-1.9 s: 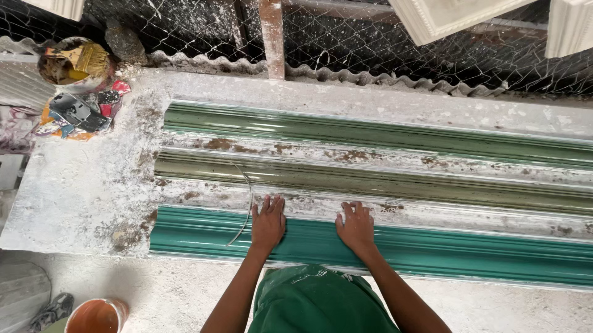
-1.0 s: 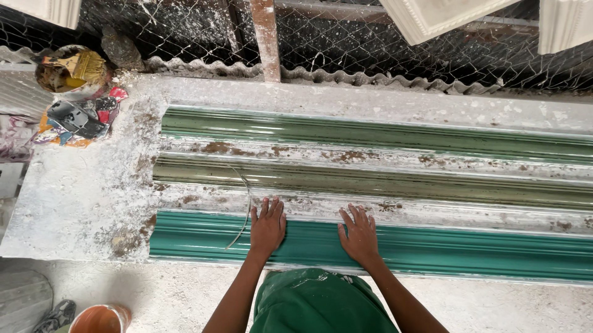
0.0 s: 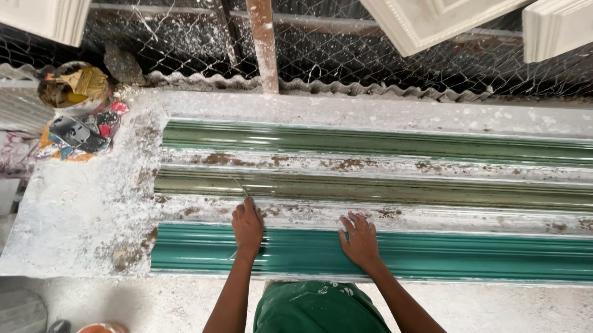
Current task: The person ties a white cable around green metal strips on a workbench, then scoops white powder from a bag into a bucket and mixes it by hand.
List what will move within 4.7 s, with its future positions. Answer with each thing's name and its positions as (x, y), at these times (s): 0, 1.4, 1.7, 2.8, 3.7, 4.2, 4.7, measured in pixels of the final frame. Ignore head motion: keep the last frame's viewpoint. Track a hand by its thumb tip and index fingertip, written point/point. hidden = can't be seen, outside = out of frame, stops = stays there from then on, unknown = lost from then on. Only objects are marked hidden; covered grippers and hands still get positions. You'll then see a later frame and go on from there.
pale string: (247, 200) (326, 229) (331, 238) (336, 230) (355, 232) (352, 218) (356, 212)
left hand: (256, 210)/(248, 199) (324, 223)/(326, 217) (328, 229)/(333, 225) (335, 240)/(332, 225) (349, 223)/(344, 216) (350, 216)/(347, 212) (353, 218)/(348, 207)
right hand: (341, 232)/(343, 218) (330, 225)/(330, 227) (337, 228)/(337, 230) (336, 230)/(336, 230) (353, 217)/(354, 216) (353, 221)/(349, 210) (356, 217)/(351, 207)

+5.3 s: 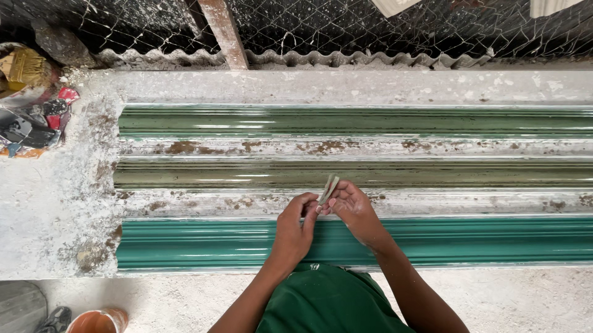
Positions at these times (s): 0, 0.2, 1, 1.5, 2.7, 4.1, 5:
pale string: (325, 196) (325, 194) (324, 213) (323, 213) (320, 207) (454, 172) (323, 211)
thin pale string strand: hidden hidden hidden hidden hidden (251, 194) (277, 201)
left hand: (315, 207)/(314, 195) (316, 205)/(319, 199) (322, 213)/(321, 207) (316, 209)/(319, 208) (313, 206)/(314, 200) (249, 187)/(255, 184) (322, 209)/(322, 196)
right hand: (330, 201)/(326, 191) (328, 202)/(325, 191) (327, 204)/(326, 201) (325, 206)/(322, 206) (322, 208)/(319, 201) (453, 167)/(458, 170) (328, 205)/(329, 206)

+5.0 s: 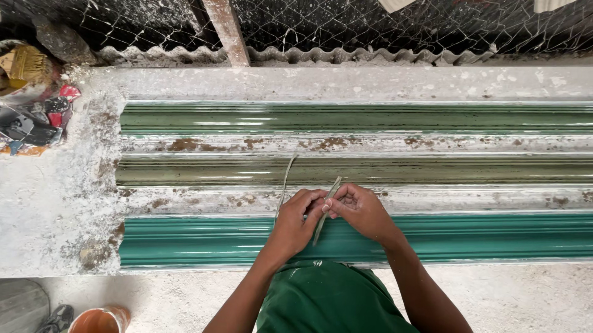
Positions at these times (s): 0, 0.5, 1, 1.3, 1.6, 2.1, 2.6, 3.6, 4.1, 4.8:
pale string: (326, 207) (327, 200) (327, 198) (326, 196) (326, 198) (323, 209) (323, 208) (452, 168) (347, 211) (324, 208)
thin pale string strand: hidden hidden hidden hidden hidden hidden hidden (244, 213) (275, 205) (271, 193)
left hand: (325, 205)/(325, 192) (323, 205)/(319, 197) (322, 204)/(321, 197) (322, 205)/(318, 197) (319, 202)/(320, 200) (319, 200)/(318, 194) (319, 199)/(316, 194) (242, 184)/(246, 186) (276, 173)/(273, 164) (320, 201)/(319, 195)
right hand: (331, 201)/(332, 203) (332, 202)/(329, 203) (328, 202)/(331, 204) (327, 203)/(330, 205) (327, 202)/(328, 203) (325, 199)/(326, 199) (323, 202)/(325, 198) (460, 164)/(454, 167) (351, 192)/(345, 192) (327, 202)/(328, 201)

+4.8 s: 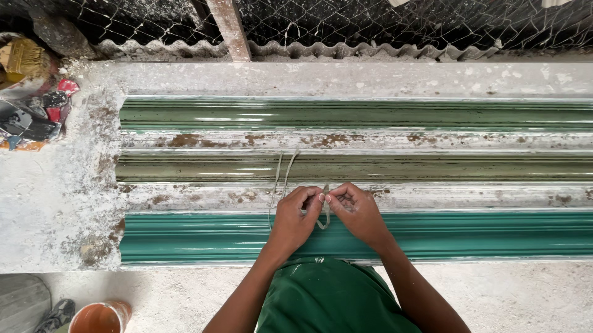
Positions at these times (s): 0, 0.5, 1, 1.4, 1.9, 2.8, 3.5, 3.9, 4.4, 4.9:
pale string: (326, 205) (323, 194) (334, 194) (398, 182) (421, 197) (319, 207) (291, 205) (280, 206) (269, 214) (279, 180)
thin pale string strand: hidden hidden hidden (262, 199) (238, 206) (240, 185) stops
left hand: (322, 198)/(322, 192) (323, 198)/(320, 191) (311, 195)/(313, 197) (252, 180)/(253, 183) (234, 181)/(236, 182) (302, 211)/(312, 216) (285, 215)/(293, 224) (264, 213)/(265, 203) (234, 209)/(238, 201) (257, 203)/(260, 201)
right hand: (329, 200)/(330, 198) (326, 198)/(328, 194) (346, 185)/(344, 183) (401, 173)/(401, 181) (446, 165)/(442, 167) (320, 195)/(310, 196) (295, 193)/(285, 192) (287, 199)/(281, 196) (292, 201)/(285, 193) (267, 198)/(260, 192)

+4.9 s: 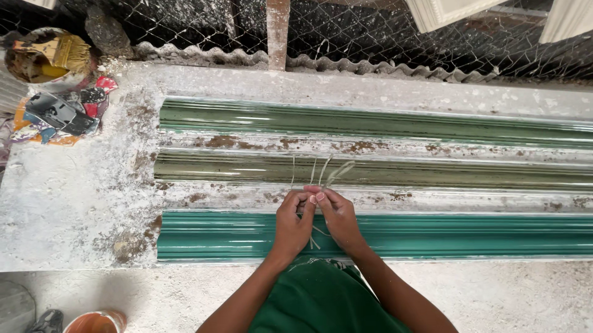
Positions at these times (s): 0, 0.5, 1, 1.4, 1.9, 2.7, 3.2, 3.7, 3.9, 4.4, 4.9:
pale string: (332, 179) (326, 182) (330, 227) (316, 205) (315, 204) (312, 204) (306, 201) (311, 206) (313, 206) (318, 199) (318, 207)
left hand: (314, 199)/(314, 198) (317, 216)/(315, 208) (318, 242)/(321, 242) (310, 205)/(311, 207) (311, 198)/(311, 197) (308, 209)/(312, 205) (303, 206)/(306, 206) (313, 211)/(310, 209) (315, 211)/(312, 208) (314, 208)/(315, 201) (313, 214)/(316, 222)
right hand: (320, 195)/(309, 190) (322, 196)/(317, 197) (321, 243)/(322, 243) (315, 205)/(317, 201) (320, 200)/(325, 198) (314, 203)/(312, 198) (312, 210)/(309, 205) (317, 207)/(317, 203) (320, 205)/(318, 201) (333, 192)/(327, 186) (329, 204)/(328, 210)

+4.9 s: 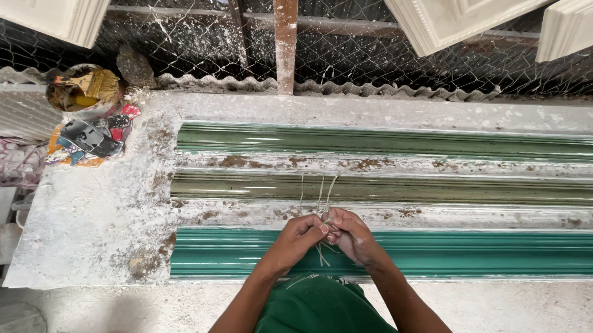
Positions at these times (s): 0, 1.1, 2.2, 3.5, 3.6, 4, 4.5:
pale string: (326, 220) (324, 221) (302, 215) (310, 217) (306, 217) (283, 218) (271, 215)
left hand: (322, 227)/(324, 235) (316, 218)/(321, 214) (296, 199)/(292, 197) (291, 220)/(299, 221) (299, 226)/(305, 227) (273, 205)/(268, 206) (275, 214)/(277, 217)
right hand: (337, 218)/(336, 223) (340, 217)/(344, 218) (318, 228)/(325, 226) (320, 208)/(323, 208) (316, 209)/(318, 210) (295, 230)/(300, 229) (306, 215)/(305, 205)

